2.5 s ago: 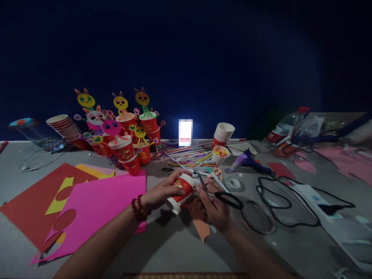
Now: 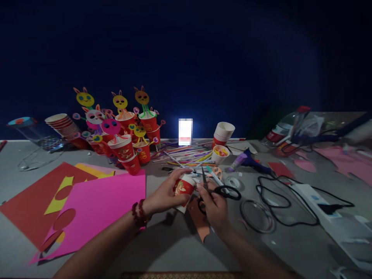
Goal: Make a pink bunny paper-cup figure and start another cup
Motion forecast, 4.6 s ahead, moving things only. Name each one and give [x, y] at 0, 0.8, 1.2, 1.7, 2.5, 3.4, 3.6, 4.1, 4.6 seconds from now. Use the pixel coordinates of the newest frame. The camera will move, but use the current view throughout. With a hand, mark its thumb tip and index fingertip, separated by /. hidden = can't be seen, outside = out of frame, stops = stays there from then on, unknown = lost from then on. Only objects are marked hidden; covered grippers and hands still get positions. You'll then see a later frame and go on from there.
red paper cup: [184, 191] [180, 191] [186, 185] [187, 186] [188, 184] [188, 187] [189, 186] [190, 190] [186, 187]
black-handled scissors: [210, 192] [218, 190] [218, 190] [221, 192] [222, 193] [219, 191] [218, 191] [217, 189] [215, 201]
left hand: [190, 197]/[193, 171] [180, 189]/[187, 165] [191, 196]/[188, 164] [183, 184]/[189, 173] [183, 184]/[186, 169] [186, 189]/[189, 174] [187, 188]/[185, 167] [190, 194]/[190, 195] [184, 182]/[187, 183]
right hand: [198, 185]/[194, 189] [209, 180]/[202, 185] [208, 181]/[197, 181] [211, 181]/[200, 179] [211, 181]/[202, 179] [208, 181]/[201, 183] [206, 181]/[201, 184] [206, 180]/[200, 183] [201, 192]/[192, 184]

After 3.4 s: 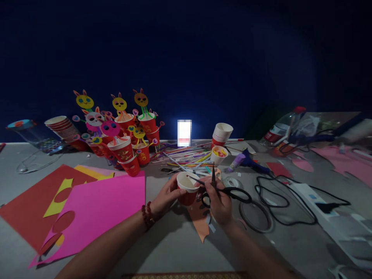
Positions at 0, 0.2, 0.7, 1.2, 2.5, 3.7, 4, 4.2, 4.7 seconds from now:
red paper cup: [188, 188] [188, 187] [189, 191] [185, 187] [177, 170] [181, 174] [179, 172] [180, 173] [189, 169]
black-handled scissors: [217, 191] [216, 191] [215, 189] [214, 201] [208, 196] [211, 201] [208, 195] [207, 192] [211, 203]
left hand: [186, 190]/[188, 175] [186, 189]/[184, 168] [189, 195]/[190, 196] [183, 183]/[186, 183] [180, 182]/[184, 182] [182, 180]/[184, 182] [182, 185]/[187, 186] [184, 186]/[191, 186] [184, 182]/[185, 184]
right hand: [207, 181]/[200, 184] [205, 181]/[200, 184] [205, 181]/[199, 184] [200, 192]/[191, 184] [197, 185]/[185, 191] [197, 188]/[187, 193] [198, 184]/[188, 188] [199, 183]/[188, 189] [196, 191]/[188, 192]

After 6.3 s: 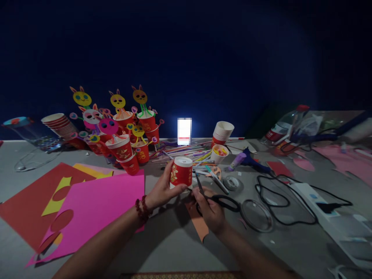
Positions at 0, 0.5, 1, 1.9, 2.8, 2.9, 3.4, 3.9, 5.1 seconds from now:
red paper cup: [182, 174] [179, 177] [176, 182] [178, 192] [181, 191] [181, 191] [177, 198] [176, 199] [174, 197]
black-handled scissors: [208, 198] [210, 199] [210, 191] [209, 199] [211, 194] [210, 195] [208, 206] [209, 205] [209, 199]
left hand: [186, 186]/[176, 158] [182, 190]/[174, 162] [184, 193]/[179, 170] [182, 200]/[192, 176] [186, 200]/[193, 178] [185, 200]/[193, 179] [181, 205]/[194, 184] [185, 200]/[192, 183] [181, 197]/[189, 183]
right hand: [195, 191]/[190, 202] [196, 191]/[189, 196] [201, 184]/[192, 191] [195, 192]/[191, 198] [198, 185]/[192, 195] [197, 188]/[192, 198] [193, 196]/[191, 204] [196, 197]/[195, 204] [194, 196]/[197, 203]

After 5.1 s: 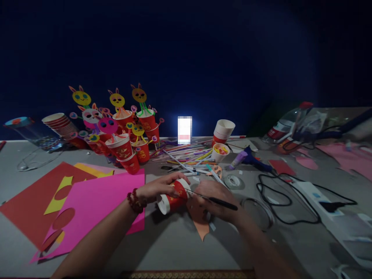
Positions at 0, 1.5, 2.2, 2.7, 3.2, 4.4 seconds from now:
red paper cup: [174, 196] [180, 194] [180, 188] [184, 183] [182, 199] [164, 183]
black-handled scissors: [209, 198] hidden [220, 192] [215, 203] [228, 216] [222, 218]
left hand: [181, 196]/[189, 182] [185, 197]/[192, 178] [185, 191]/[185, 165] [190, 199]/[187, 162] [181, 216]/[184, 181] [168, 193]/[163, 172]

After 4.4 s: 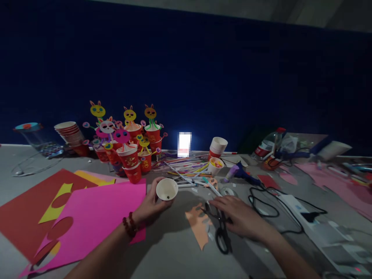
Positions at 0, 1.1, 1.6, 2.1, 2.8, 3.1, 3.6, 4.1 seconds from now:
red paper cup: [166, 191] [157, 183] stops
pale blue straw: [177, 172] [187, 169] [161, 197] [172, 208] [173, 199] [169, 212] [172, 219] [173, 212]
left hand: [172, 200]/[166, 180] [161, 190]/[156, 169] [173, 202]/[178, 204] [171, 194]/[171, 202] [159, 182]/[163, 187] [162, 184]/[165, 193] [185, 201]/[179, 207] [184, 203]/[181, 208]
right hand: [228, 219]/[209, 202] [197, 183]/[199, 188] [186, 214]/[187, 219] [183, 228]/[187, 230] [188, 221]/[193, 227] [190, 246]/[191, 242] [192, 165]/[189, 165] unknown

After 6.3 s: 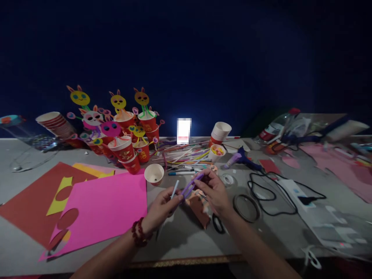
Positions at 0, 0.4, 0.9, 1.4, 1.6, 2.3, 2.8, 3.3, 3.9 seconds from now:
pale blue straw: [170, 201] [168, 193] [168, 206] [166, 208] [167, 203] [169, 207] [168, 207] [173, 205] [177, 200]
purple pipe cleaner: [191, 185] [189, 193] [179, 198] [176, 193] [178, 197] [178, 197] [180, 204] [184, 198] [186, 193]
left hand: [183, 194]/[181, 198] [179, 196]/[178, 198] [183, 194]/[182, 196] [181, 194]/[181, 193] [182, 194]/[182, 195] [182, 194]/[182, 196] [172, 186]/[172, 190] [189, 204]/[185, 207] [186, 201]/[183, 206]
right hand: [195, 180]/[198, 178] [197, 194]/[192, 187] [183, 202]/[182, 211] [184, 207]/[183, 207] [183, 204]/[182, 208] [183, 204]/[181, 208] [192, 212]/[194, 220] [189, 205]/[188, 212] [187, 202]/[186, 207]

